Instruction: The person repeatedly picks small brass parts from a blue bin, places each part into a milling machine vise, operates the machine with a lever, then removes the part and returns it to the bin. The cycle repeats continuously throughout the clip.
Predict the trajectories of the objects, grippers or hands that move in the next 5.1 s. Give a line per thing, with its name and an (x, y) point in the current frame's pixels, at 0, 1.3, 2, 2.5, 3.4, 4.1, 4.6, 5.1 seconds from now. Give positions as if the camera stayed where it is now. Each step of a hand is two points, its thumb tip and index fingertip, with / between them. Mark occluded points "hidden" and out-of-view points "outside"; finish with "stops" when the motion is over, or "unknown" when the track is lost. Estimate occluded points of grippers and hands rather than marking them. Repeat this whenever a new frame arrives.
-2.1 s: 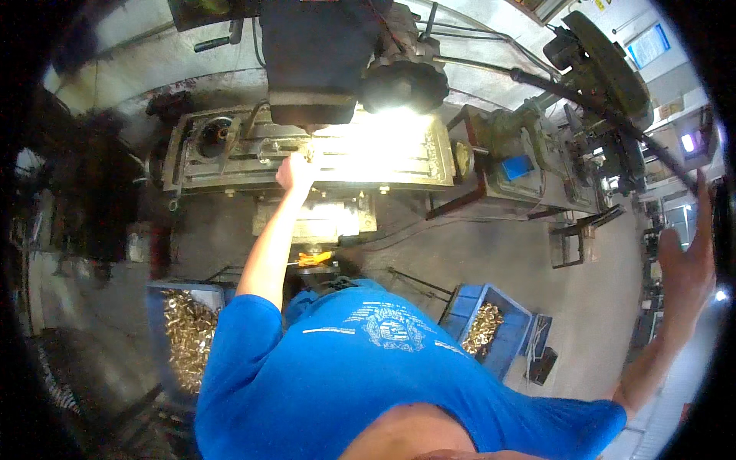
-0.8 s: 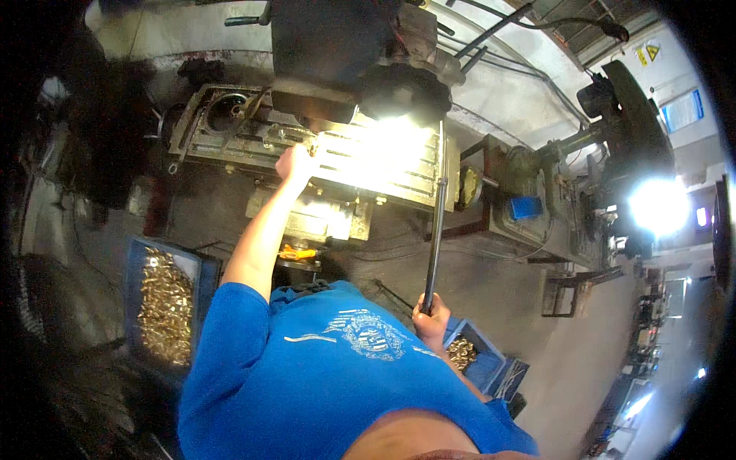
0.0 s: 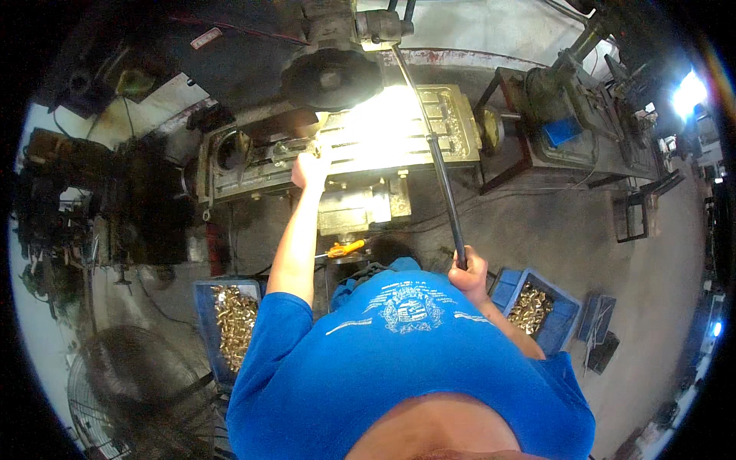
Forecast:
right hand: (454, 268)/(458, 266) (449, 257)/(452, 254) (448, 253)/(451, 251) stops

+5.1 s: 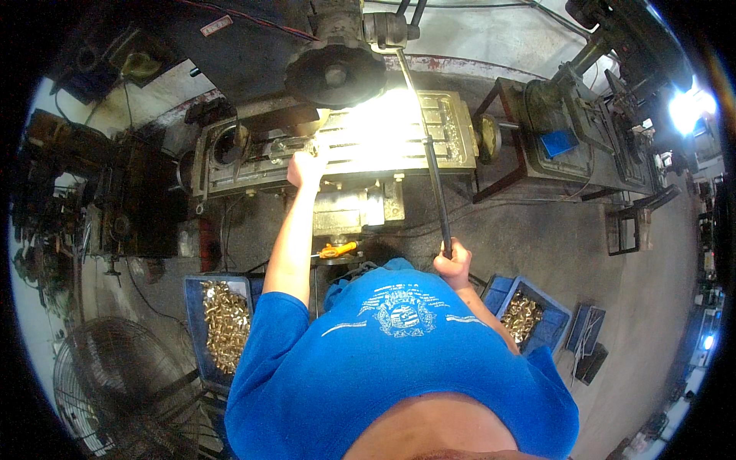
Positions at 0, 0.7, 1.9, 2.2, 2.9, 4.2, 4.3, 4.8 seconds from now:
yellow-handled hand tool: (332, 251) (332, 251) (332, 251) (332, 251) (332, 251) (332, 251) (332, 251) (347, 234)
small brass part: (313, 150) (313, 150) (318, 148) (314, 149) (345, 159) (518, 324) (519, 320) hidden
right hand: (439, 255)/(443, 254) (439, 254)/(442, 252) (539, 317)/(513, 291) (499, 301)/(488, 285) (495, 295)/(478, 282) (517, 322)/(521, 322) (516, 318)/(525, 316) (384, 267)/(380, 258)

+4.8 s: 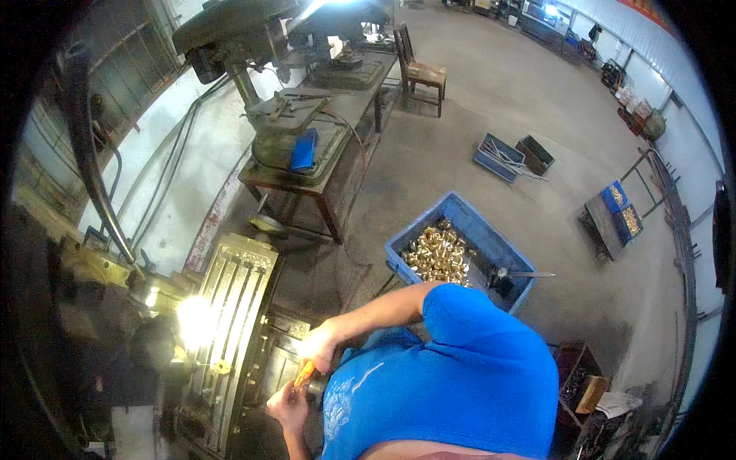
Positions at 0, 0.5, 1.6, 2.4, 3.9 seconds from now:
yellow-handled hand tool: (301, 378) (314, 358) (263, 360) (315, 391) (311, 399)
left hand: (303, 390)/(294, 386) (291, 400)/(284, 393) (268, 403)/(254, 395) (315, 397)/(310, 397) outside
right hand: (325, 368)/(318, 367) (330, 358)/(324, 352) (282, 365)/(279, 357) (343, 344)/(330, 343) (337, 343)/(328, 344)

